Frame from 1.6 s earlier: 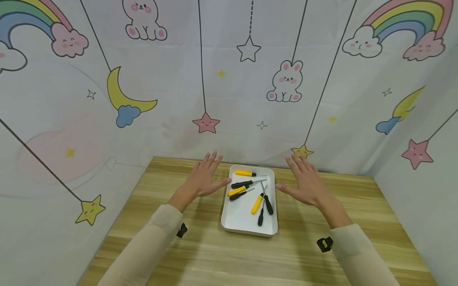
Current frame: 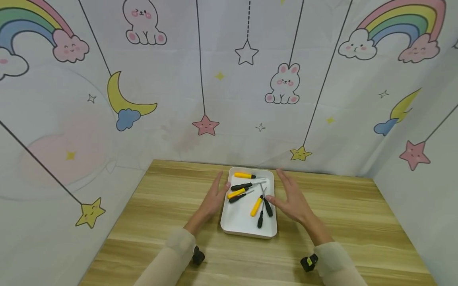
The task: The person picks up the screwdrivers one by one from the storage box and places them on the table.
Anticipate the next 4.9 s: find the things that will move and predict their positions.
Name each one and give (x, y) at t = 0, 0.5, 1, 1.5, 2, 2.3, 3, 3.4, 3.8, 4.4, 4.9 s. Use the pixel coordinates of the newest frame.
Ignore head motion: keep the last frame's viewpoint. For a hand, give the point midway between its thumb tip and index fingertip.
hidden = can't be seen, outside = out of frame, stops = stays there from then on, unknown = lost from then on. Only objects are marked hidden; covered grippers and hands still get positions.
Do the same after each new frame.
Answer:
left hand: (222, 175) (224, 179) (227, 183) stops
right hand: (267, 182) (262, 191) (260, 198) (259, 200) (261, 203) stops

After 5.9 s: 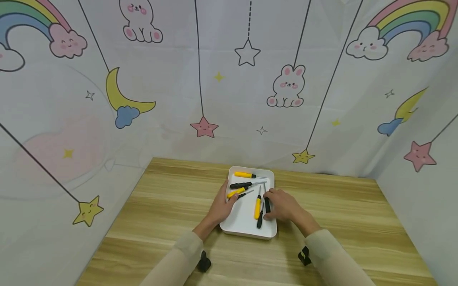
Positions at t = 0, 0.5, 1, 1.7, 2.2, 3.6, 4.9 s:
black-handled screwdriver: (267, 203) (266, 201) (265, 200) (266, 199) (267, 198) (272, 197) (280, 199)
right hand: (259, 206) (258, 203) (257, 202) (258, 202) (258, 200) (264, 199) (271, 202)

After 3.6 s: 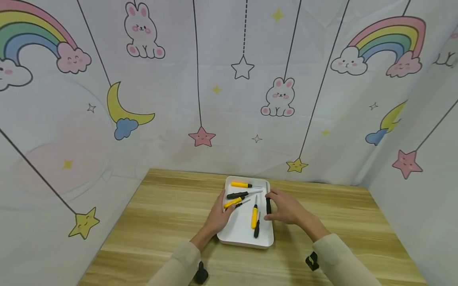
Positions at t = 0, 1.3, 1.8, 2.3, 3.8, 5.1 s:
black-handled screwdriver: (268, 203) (278, 207) (280, 210) (280, 212) (279, 214) (280, 216)
right hand: (260, 206) (268, 208) (270, 210) stops

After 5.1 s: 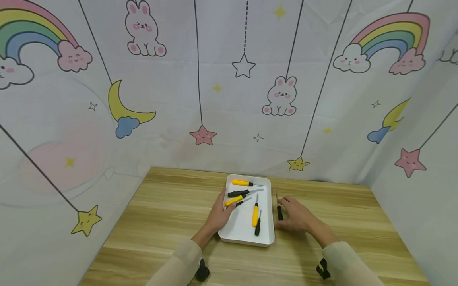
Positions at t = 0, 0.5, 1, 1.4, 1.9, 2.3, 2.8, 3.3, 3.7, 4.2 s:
right hand: (271, 211) (268, 202) (264, 200) (261, 200) (256, 202) (253, 205) (250, 209) (249, 211) stops

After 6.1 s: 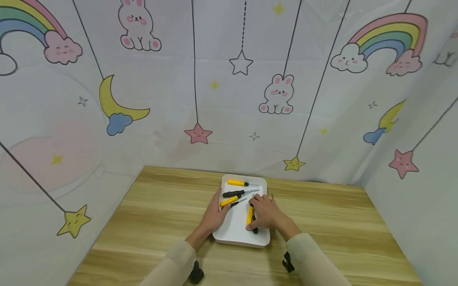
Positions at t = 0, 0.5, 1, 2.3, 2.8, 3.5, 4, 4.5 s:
yellow-handled screwdriver: (250, 213) (250, 213) (250, 213) (256, 213) (263, 211) (271, 204) (276, 201) (279, 202)
right hand: (243, 213) (243, 214) (243, 213) (250, 213) (257, 210) (264, 204) (269, 201) (273, 201)

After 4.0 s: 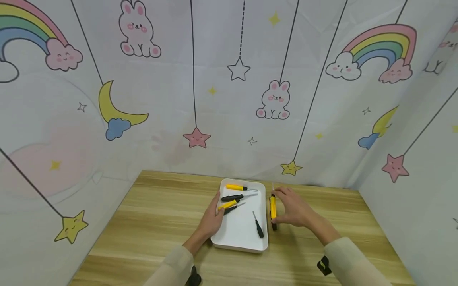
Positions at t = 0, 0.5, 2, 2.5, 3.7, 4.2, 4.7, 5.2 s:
yellow-handled screwdriver: (273, 205) (277, 206) (279, 213) stops
right hand: (267, 205) (270, 205) (273, 213) (272, 216) (272, 218) (272, 218) (273, 216) (273, 214)

